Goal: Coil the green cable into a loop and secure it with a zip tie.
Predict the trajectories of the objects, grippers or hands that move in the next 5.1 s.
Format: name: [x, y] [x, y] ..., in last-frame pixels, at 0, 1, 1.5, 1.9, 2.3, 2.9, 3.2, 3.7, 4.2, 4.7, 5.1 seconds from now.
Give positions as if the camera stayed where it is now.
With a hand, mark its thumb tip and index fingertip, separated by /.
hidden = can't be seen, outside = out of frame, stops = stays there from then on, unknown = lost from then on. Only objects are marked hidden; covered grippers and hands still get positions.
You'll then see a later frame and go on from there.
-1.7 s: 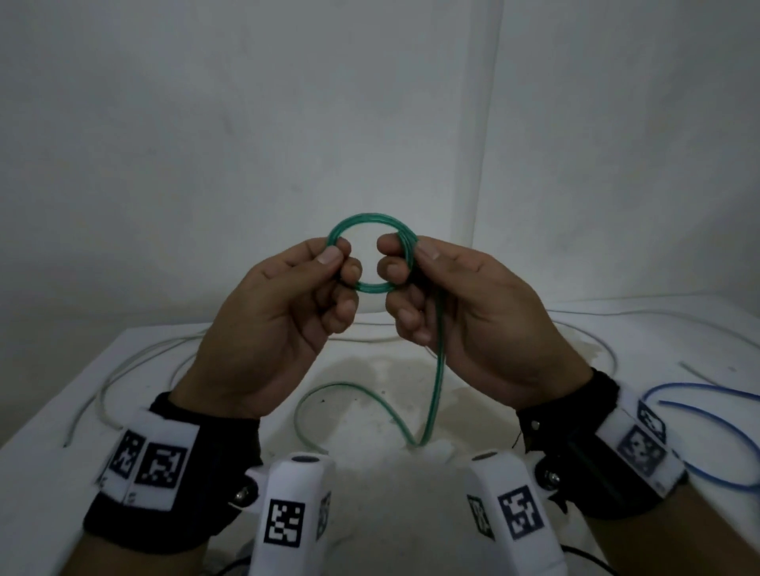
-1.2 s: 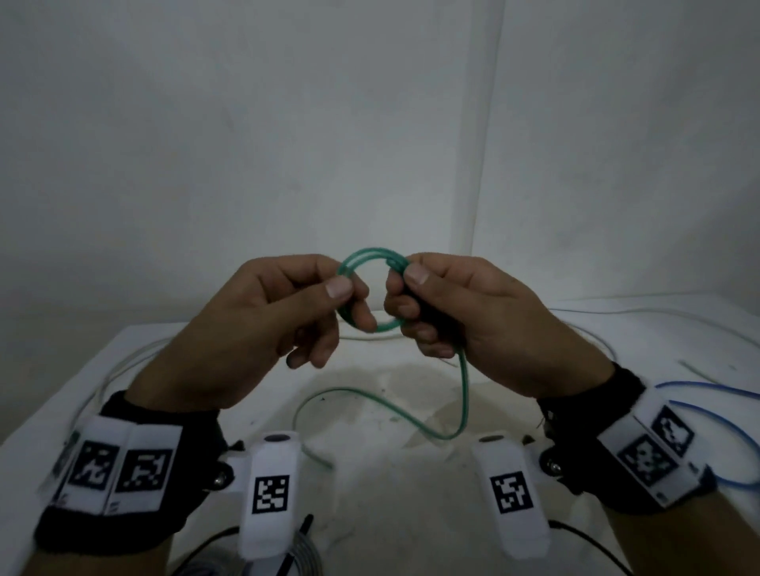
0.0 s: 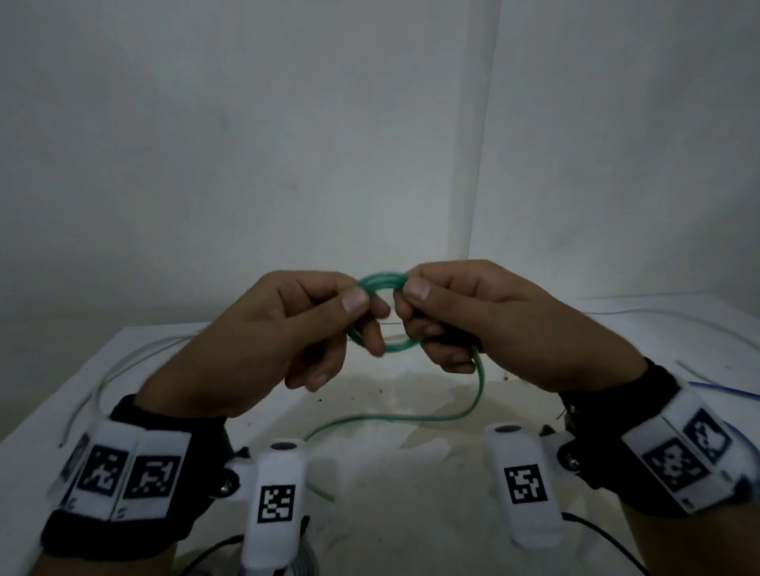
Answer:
green cable: [392, 346] [372, 316] [388, 298] [378, 319] [381, 302] [374, 295] [377, 304] [384, 328] [378, 315] [373, 290] [377, 308]
left hand: [360, 293]/[380, 318] [339, 268]/[367, 277] [342, 258]/[378, 265] [346, 267]/[372, 279] [340, 252]/[370, 260] [337, 249]/[363, 261] [341, 257]/[372, 270] [352, 275]/[379, 294] [346, 259]/[371, 267] [334, 249]/[363, 253] [350, 260]/[370, 268]
right hand: [417, 281]/[411, 323] [415, 256]/[391, 292] [425, 239]/[395, 275] [407, 261]/[397, 299] [419, 247]/[389, 278] [413, 255]/[385, 282] [415, 258]/[391, 289] [416, 260]/[401, 299] [416, 256]/[394, 289] [411, 247]/[378, 270] [417, 251]/[392, 285]

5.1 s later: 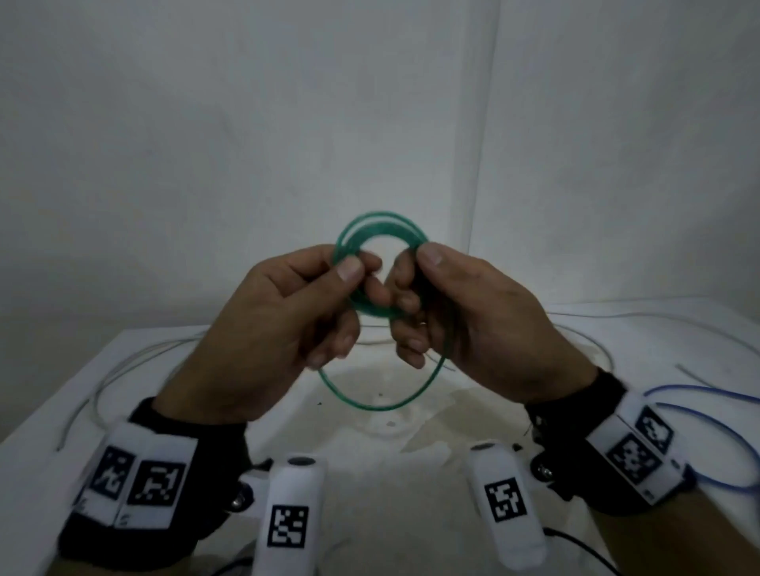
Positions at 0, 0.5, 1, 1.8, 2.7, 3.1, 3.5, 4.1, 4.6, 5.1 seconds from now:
green cable: [380, 311] [378, 296] [383, 324] [383, 346] [376, 316] [414, 301] [585, 409] [717, 536] [672, 550] [673, 562]
left hand: [353, 263]/[373, 271] [338, 254]/[364, 263] [361, 272]/[376, 287] [361, 287]/[378, 309] [337, 256]/[365, 268] [378, 261]/[410, 265] [539, 346]/[582, 346] [686, 415]/[730, 416] [656, 436]/[691, 441] [655, 439]/[702, 451]
right hand: [419, 254]/[395, 288] [423, 248]/[390, 276] [420, 260]/[397, 291] [412, 278]/[391, 312] [418, 253]/[379, 276] [468, 254]/[416, 272] [654, 325]/[601, 379] outside/[716, 492] outside outside

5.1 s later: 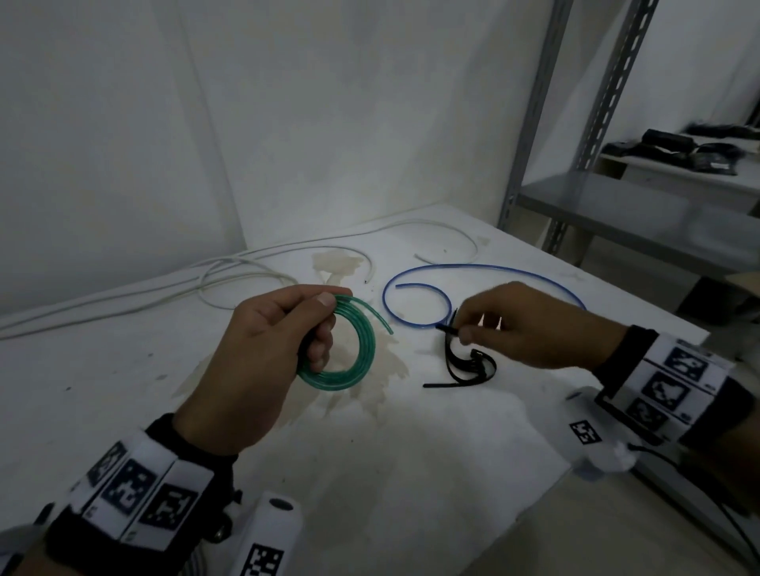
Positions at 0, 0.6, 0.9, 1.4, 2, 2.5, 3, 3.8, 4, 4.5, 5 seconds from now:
green cable: [337, 380] [196, 331] [115, 329] [102, 316] [60, 286] [63, 299] [54, 289] [40, 291] [39, 296] outside [37, 302]
black zip tie: [456, 331] [275, 200] [205, 251] [91, 225] [65, 202] [76, 252] [57, 245] [28, 255] [37, 257] outside [6, 207]
left hand: [321, 301]/[348, 299] [174, 238]/[208, 239] [110, 237]/[136, 239] [74, 222]/[101, 225] outside/[37, 192] [6, 201]/[52, 214] outside/[39, 204] outside/[11, 208] outside/[24, 215] outside outside/[17, 192]
right hand: [459, 329]/[454, 339] [279, 210]/[253, 222] [211, 252]/[221, 259] [110, 193]/[95, 239] [58, 187]/[36, 190] [54, 203]/[17, 182] [62, 199]/[50, 222] [49, 230]/[28, 187] [56, 227]/[33, 194] [28, 270]/outside [7, 203]/[7, 208]

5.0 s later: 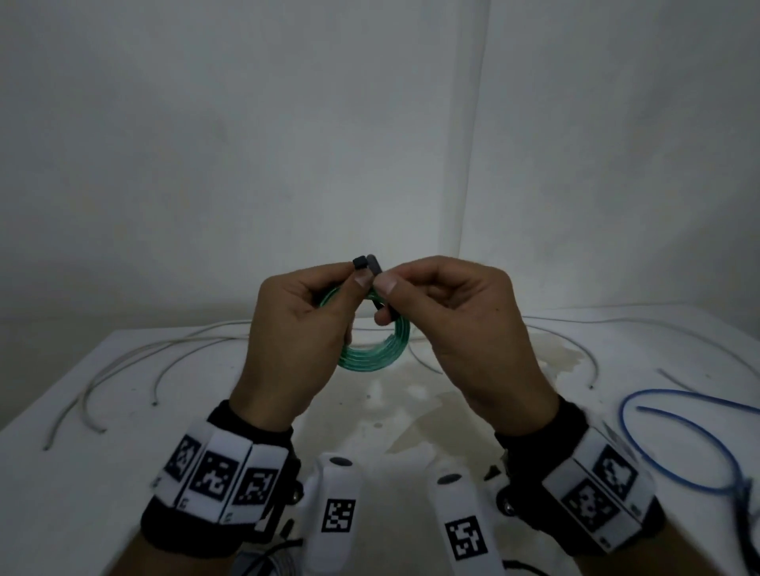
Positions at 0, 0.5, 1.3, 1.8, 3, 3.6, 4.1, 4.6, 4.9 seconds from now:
green cable: [367, 360] [368, 364] [379, 379] [420, 406] [384, 340] [376, 328] [378, 375] [367, 439] [370, 472]
black zip tie: [376, 279] [375, 285] [402, 295] [449, 290] [381, 275] [383, 315] [389, 361] [378, 442] [363, 473]
left hand: [364, 269]/[381, 266] [365, 274]/[377, 247] [388, 302]/[407, 294] [429, 305]/[445, 316] [345, 244]/[358, 250] [370, 293]/[380, 315] [384, 354]/[402, 373] [349, 437]/[366, 459] [335, 422]/[347, 443]
right hand: [387, 280]/[380, 282] [390, 285]/[379, 289] [407, 271]/[398, 273] [451, 247]/[446, 268] [405, 263]/[371, 291] [388, 313]/[400, 329] [417, 349]/[428, 358] [420, 426]/[422, 434] [400, 466]/[414, 467]

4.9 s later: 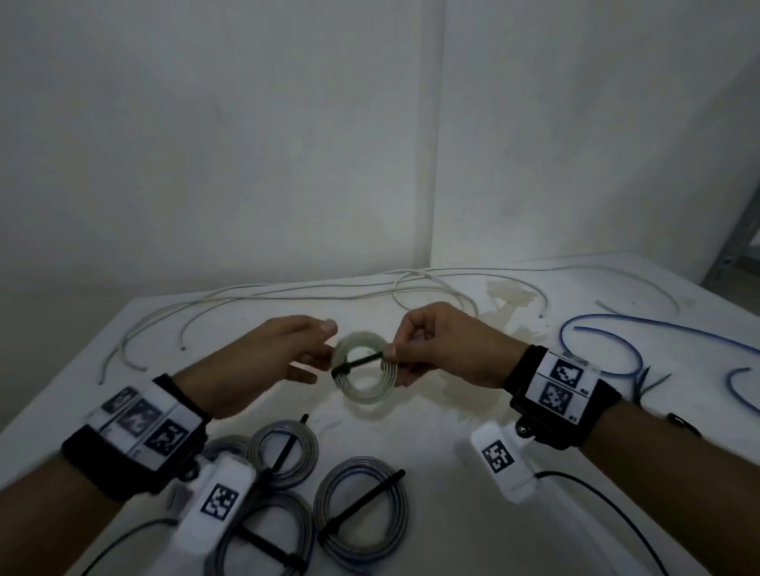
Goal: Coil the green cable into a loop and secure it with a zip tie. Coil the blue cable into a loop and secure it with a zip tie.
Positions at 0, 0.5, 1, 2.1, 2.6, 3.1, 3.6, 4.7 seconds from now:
green cable: [365, 373] [358, 426] stops
black zip tie: [360, 362] [366, 412] stops
blue cable: [659, 327] [659, 327] [724, 322] [442, 291] [394, 283] [401, 234] [357, 238] [338, 239]
left hand: [338, 321]/[347, 342] [570, 324]/[539, 330] [585, 311]/[577, 317] [349, 263]/[364, 257] [380, 232]/[392, 245] [332, 210]/[345, 213] [315, 202]/[335, 197] [326, 232]/[340, 239]
right hand: [386, 354]/[396, 357] [513, 420]/[507, 406] [610, 502]/[582, 467] [484, 250]/[461, 249] [383, 239]/[397, 211] [432, 204]/[435, 223] [388, 192]/[373, 214] [357, 202]/[350, 231]

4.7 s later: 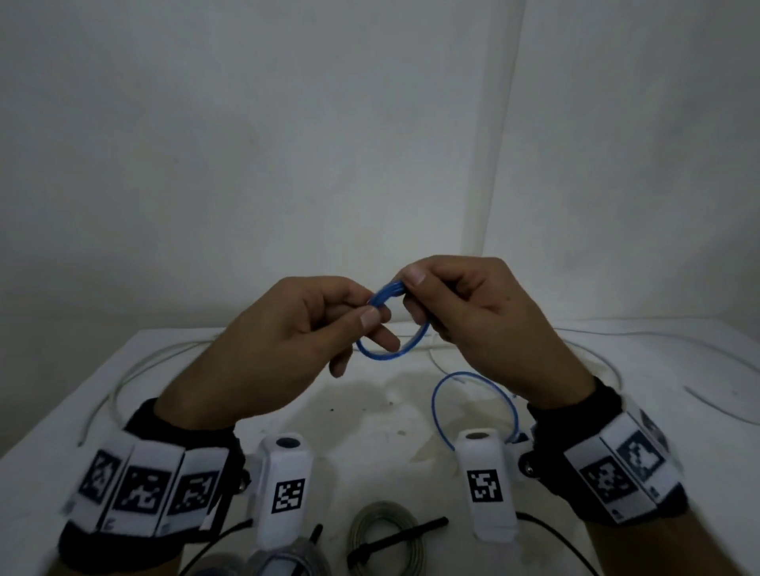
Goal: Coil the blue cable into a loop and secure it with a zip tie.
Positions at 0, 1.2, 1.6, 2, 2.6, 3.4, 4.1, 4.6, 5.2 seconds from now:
blue cable: [404, 352] [381, 316] [378, 319] [377, 316] [376, 325] [373, 307] [373, 326] [383, 354] [375, 329]
left hand: [373, 310]/[389, 315] [346, 279]/[365, 270] [347, 275]/[370, 279] [341, 273]/[367, 272] [337, 275]/[364, 286] [337, 267]/[361, 279] [335, 272]/[359, 294] [357, 303]/[374, 320] [338, 282]/[364, 293]
right hand: [416, 268]/[402, 303] [411, 261]/[376, 285] [409, 259]/[372, 289] [409, 258]/[371, 288] [410, 269]/[385, 302] [402, 270]/[377, 294] [397, 277]/[383, 311] [404, 286]/[396, 323] [405, 271]/[383, 307]

